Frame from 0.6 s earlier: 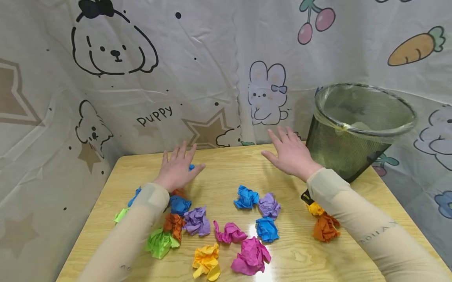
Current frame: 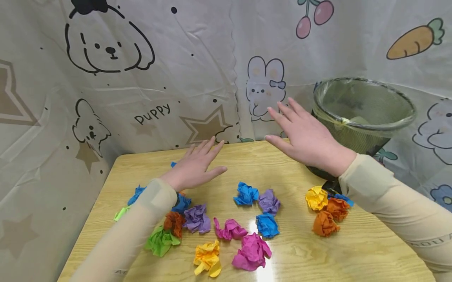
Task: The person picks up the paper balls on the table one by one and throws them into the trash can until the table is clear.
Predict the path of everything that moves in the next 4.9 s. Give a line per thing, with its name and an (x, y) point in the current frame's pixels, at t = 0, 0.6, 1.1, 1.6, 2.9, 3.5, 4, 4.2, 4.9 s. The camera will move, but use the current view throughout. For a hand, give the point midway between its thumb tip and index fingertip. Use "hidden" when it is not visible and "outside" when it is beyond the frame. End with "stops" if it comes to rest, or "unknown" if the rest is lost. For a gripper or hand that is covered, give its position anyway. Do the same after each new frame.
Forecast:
black mesh trash can with liner: (359, 121) (359, 121) (359, 121) (344, 128) (253, 135) (241, 132) (236, 132) (235, 133) (233, 130)
left hand: (221, 153) (264, 152) (283, 157) (274, 153) (209, 102) (203, 105) (196, 103) (199, 100) (194, 99)
right hand: (263, 122) (358, 69) unknown

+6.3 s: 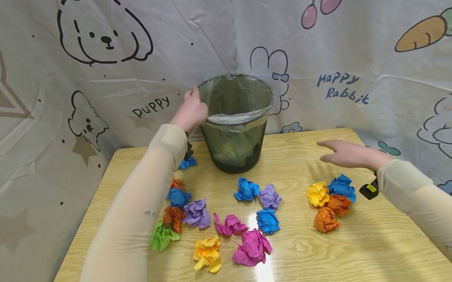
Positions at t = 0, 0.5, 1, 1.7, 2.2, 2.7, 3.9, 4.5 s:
blue crumpled paper ball: (342, 187) (342, 187) (337, 192) (333, 188) (329, 172) (315, 130) (255, 90) (243, 100)
right hand: (309, 151) (330, 185) (321, 190) (319, 187) (317, 172) (302, 132) (249, 91) (240, 101)

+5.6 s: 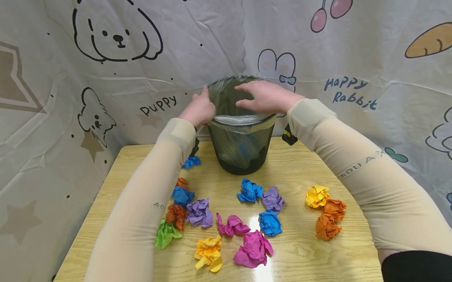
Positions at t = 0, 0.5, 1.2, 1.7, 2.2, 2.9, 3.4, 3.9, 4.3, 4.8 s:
yellow crumpled paper ball: (318, 197) (318, 197) (318, 197) (318, 197) (318, 197) (313, 197) (310, 196) (310, 195) (310, 184) (314, 168)

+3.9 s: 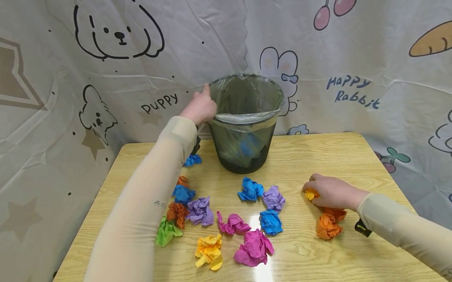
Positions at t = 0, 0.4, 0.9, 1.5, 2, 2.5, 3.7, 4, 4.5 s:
yellow crumpled paper ball: (311, 194) (312, 184) (315, 167) (322, 142) (322, 118) (309, 95) (254, 91) (251, 94) (257, 140)
right hand: (299, 194) (300, 186) (304, 171) (308, 147) (308, 125) (295, 102) (244, 97) (240, 99) unknown

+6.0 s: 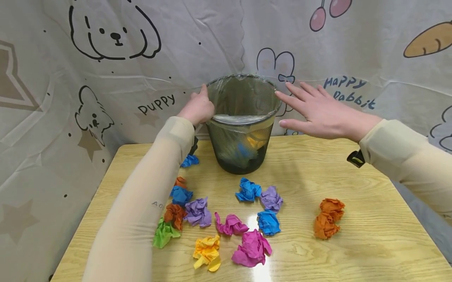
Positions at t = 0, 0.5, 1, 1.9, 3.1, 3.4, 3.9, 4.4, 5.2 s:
dark orange crumpled paper ball: (332, 208) (332, 208) (332, 208) hidden (320, 190) (319, 181) (319, 160) (319, 125) (292, 88)
right hand: (273, 109) (292, 129) (300, 164) (303, 211) (306, 190) (304, 182) (304, 161) (303, 126) (277, 91)

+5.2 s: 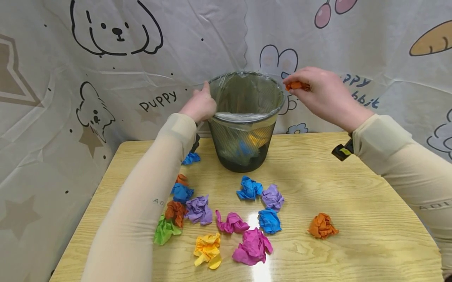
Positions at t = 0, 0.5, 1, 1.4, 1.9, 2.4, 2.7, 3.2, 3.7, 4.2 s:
dark orange crumpled paper ball: (297, 85) (268, 79) (253, 85) (248, 93) (245, 95) (235, 137) stops
right hand: (281, 89) (255, 84) (243, 91) (238, 98) (235, 99) (235, 93) (234, 89) (240, 91) (259, 102) (276, 122)

